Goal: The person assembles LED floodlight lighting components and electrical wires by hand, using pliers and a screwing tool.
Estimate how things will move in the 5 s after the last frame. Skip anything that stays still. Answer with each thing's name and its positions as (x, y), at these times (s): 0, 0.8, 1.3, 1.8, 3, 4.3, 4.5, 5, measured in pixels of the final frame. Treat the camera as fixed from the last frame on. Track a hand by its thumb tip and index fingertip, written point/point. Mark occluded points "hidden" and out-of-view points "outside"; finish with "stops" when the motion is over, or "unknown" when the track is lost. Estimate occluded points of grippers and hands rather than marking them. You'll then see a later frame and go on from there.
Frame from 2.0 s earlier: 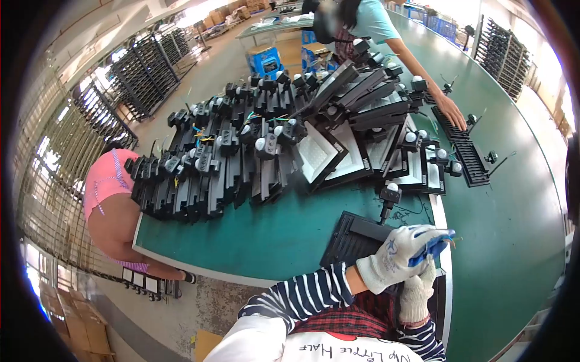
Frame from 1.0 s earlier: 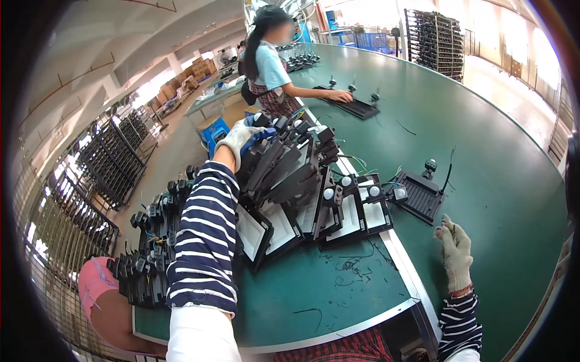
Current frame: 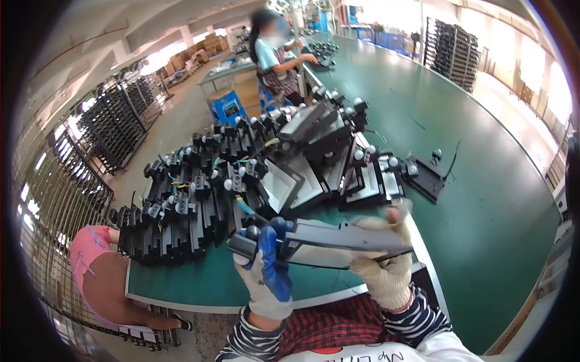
black LED floodlight with sensor: (343, 244) (318, 245) (324, 252) (335, 258) (336, 244) (358, 299) (355, 284) (355, 295)
small metal scraper knife: (391, 241) (379, 262) (378, 245) (381, 222) (379, 225) (388, 249) stops
left hand: (258, 235)/(247, 222) (308, 263)/(316, 258) (314, 278)/(314, 269) (315, 293)/(313, 274) (320, 257)/(315, 235) (342, 297)/(345, 278) (335, 285)/(340, 271) (337, 299)/(340, 283)
right hand: (351, 266)/(383, 213) (376, 264)/(380, 251) (371, 242)/(376, 229) (369, 215)/(374, 204) (389, 226)/(380, 220) (383, 256)/(378, 245) (383, 253)/(383, 236) (388, 249)/(380, 234)

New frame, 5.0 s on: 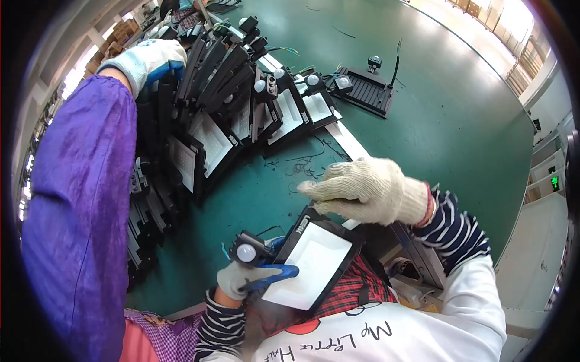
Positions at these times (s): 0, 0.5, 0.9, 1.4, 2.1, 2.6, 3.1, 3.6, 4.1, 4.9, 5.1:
black LED floodlight with sensor: (308, 264) (277, 254) (261, 198) (279, 225) (293, 249) (289, 254) (291, 264) (308, 273) (294, 234) (298, 232) (289, 235)
small metal scraper knife: (330, 208) (332, 206) (339, 178) (326, 205) (322, 189) hidden hidden hidden hidden (303, 206) (298, 199)
left hand: (286, 277)/(286, 252) (234, 240)/(257, 223) (240, 253)/(245, 220) (281, 258)/(274, 238) (282, 270)/(273, 232) (282, 265)/(284, 232) (283, 280)/(285, 249) (290, 284)/(291, 252) (255, 260)/(248, 212) (281, 250)/(269, 226) (280, 250)/(272, 230)
right hand: (323, 209)/(305, 190) (313, 227)/(314, 195) (320, 186)/(318, 174) (311, 205)/(312, 182) (318, 196)/(306, 175) (284, 214)/(275, 195) (258, 227)/(255, 213) (280, 247)/(275, 245) (332, 212)/(329, 191) (292, 208)/(287, 190) (258, 225)/(250, 203)

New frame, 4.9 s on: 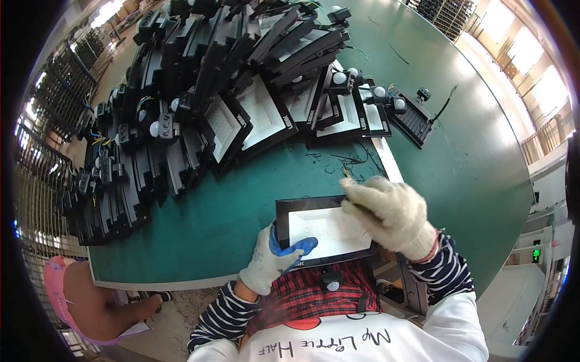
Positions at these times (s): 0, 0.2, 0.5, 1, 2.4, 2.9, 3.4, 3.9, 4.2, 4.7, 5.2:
black LED floodlight with sensor: (328, 232) (325, 233) (326, 236) (330, 234) (332, 214) (372, 285) (362, 265) (332, 228) (354, 225) (344, 227) (338, 226)
small metal scraper knife: (361, 209) (364, 201) (369, 188) (379, 158) hidden hidden (365, 189) (377, 189) (385, 189) (396, 188) hidden
left hand: (307, 246)/(298, 218) (312, 246)/(307, 223) (313, 248)/(312, 226) (301, 243)/(292, 216) (315, 247)/(297, 217) (303, 317)/(327, 317) (323, 275)/(342, 287) (288, 235)/(318, 229) (344, 212)/(351, 185) (367, 204)/(371, 182) (369, 201)/(375, 179)
right hand: (350, 208)/(349, 189) (312, 217)/(311, 191) (295, 219)/(292, 195) (358, 172)/(362, 127) (287, 228)/(290, 203) (404, 213)/(372, 203) (353, 213)/(339, 191) (405, 134)/(387, 143) (378, 176)/(374, 146) (388, 188)/(380, 158) (395, 167)/(389, 167)

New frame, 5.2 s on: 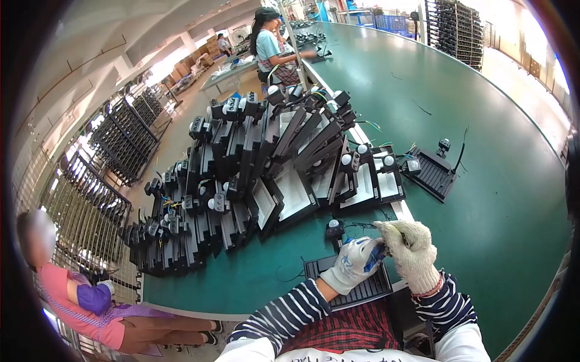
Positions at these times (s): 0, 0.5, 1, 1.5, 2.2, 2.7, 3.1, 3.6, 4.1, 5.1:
black LED floodlight with sensor: (349, 281) (348, 277) (350, 277) (350, 275) (477, 223) (433, 184) stops
black LED floodlight with sensor: hidden hidden hidden hidden hidden hidden (124, 199) (138, 193) (86, 184) (315, 260)
left hand: (378, 259)/(381, 241) (381, 247)/(382, 223) (377, 251)/(380, 231) (376, 246)/(379, 219) (302, 274)/(302, 254) (258, 263)/(249, 235) (96, 173)/(84, 167) (124, 159)/(126, 160) (81, 183)/(74, 163) (307, 294)/(314, 285)
right hand: (381, 231)/(381, 231) (399, 242)/(406, 223) (380, 233)/(377, 220) (367, 272)/(377, 250) (499, 228)/(500, 228) (444, 201)/(445, 192) (417, 215)/(416, 198) (406, 235)/(405, 220) (345, 226)/(328, 237) (373, 278)/(379, 260)

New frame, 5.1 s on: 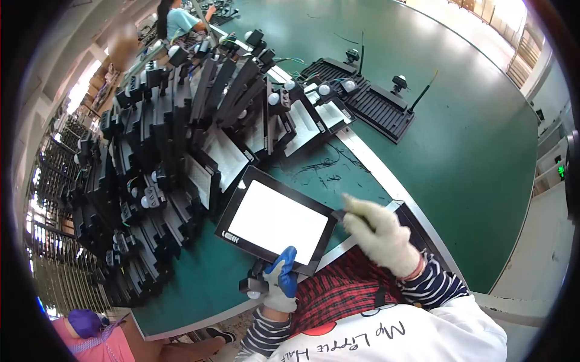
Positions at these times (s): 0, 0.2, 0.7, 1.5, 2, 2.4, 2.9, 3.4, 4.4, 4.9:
black LED floodlight with sensor: (277, 222) (277, 225) (284, 230) (314, 255) (321, 251) (321, 265) (291, 243) (272, 211) (313, 248) (324, 249)
small metal scraper knife: (352, 220) (350, 219) (338, 206) hidden hidden hidden hidden (342, 213) (344, 187) hidden
left hand: (284, 261)/(287, 249) (289, 269)/(291, 256) (291, 276)/(292, 260) (297, 281)/(297, 257) (293, 276)/(300, 267) (310, 288)/(302, 249) (214, 235)/(254, 226) (277, 261)/(274, 239) (304, 269)/(298, 234) (305, 263)/(298, 246)
right hand: (348, 221)/(346, 199) (342, 218)/(342, 198) (329, 204)/(329, 183) (325, 205)/(321, 194) (316, 209)/(310, 194) (328, 236)/(307, 222) (337, 210)/(327, 185) (335, 216)/(337, 182) (333, 194)/(323, 177) (273, 224)/(264, 204)

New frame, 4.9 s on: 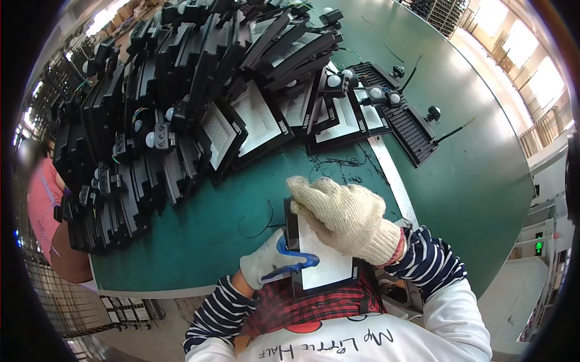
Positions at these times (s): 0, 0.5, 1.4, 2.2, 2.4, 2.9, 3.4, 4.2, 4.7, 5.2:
black LED floodlight with sensor: (323, 246) (320, 266) (306, 232) (308, 232) (308, 231) (274, 191) (280, 190) (302, 178) (283, 201) (294, 219)
small metal scraper knife: hidden hidden hidden hidden hidden (383, 209) (398, 191) (364, 214) (372, 224) (366, 173)
left hand: (317, 258)/(307, 238) (306, 277)/(305, 240) (292, 253)/(285, 224) (291, 254)/(282, 226) (288, 250)/(287, 225) (238, 199)/(249, 178) (242, 199)/(255, 172) (289, 240)/(276, 202) (248, 227)/(248, 212) (252, 243)/(243, 214)
right hand: (302, 209)/(298, 185) (326, 213)/(323, 202) (338, 210)/(343, 192) (335, 217)/(340, 199) (341, 205)/(342, 191) (378, 214)/(374, 195) (391, 190)/(373, 188) (343, 225)/(343, 227) (361, 227)/(358, 196) (356, 176)/(352, 152)

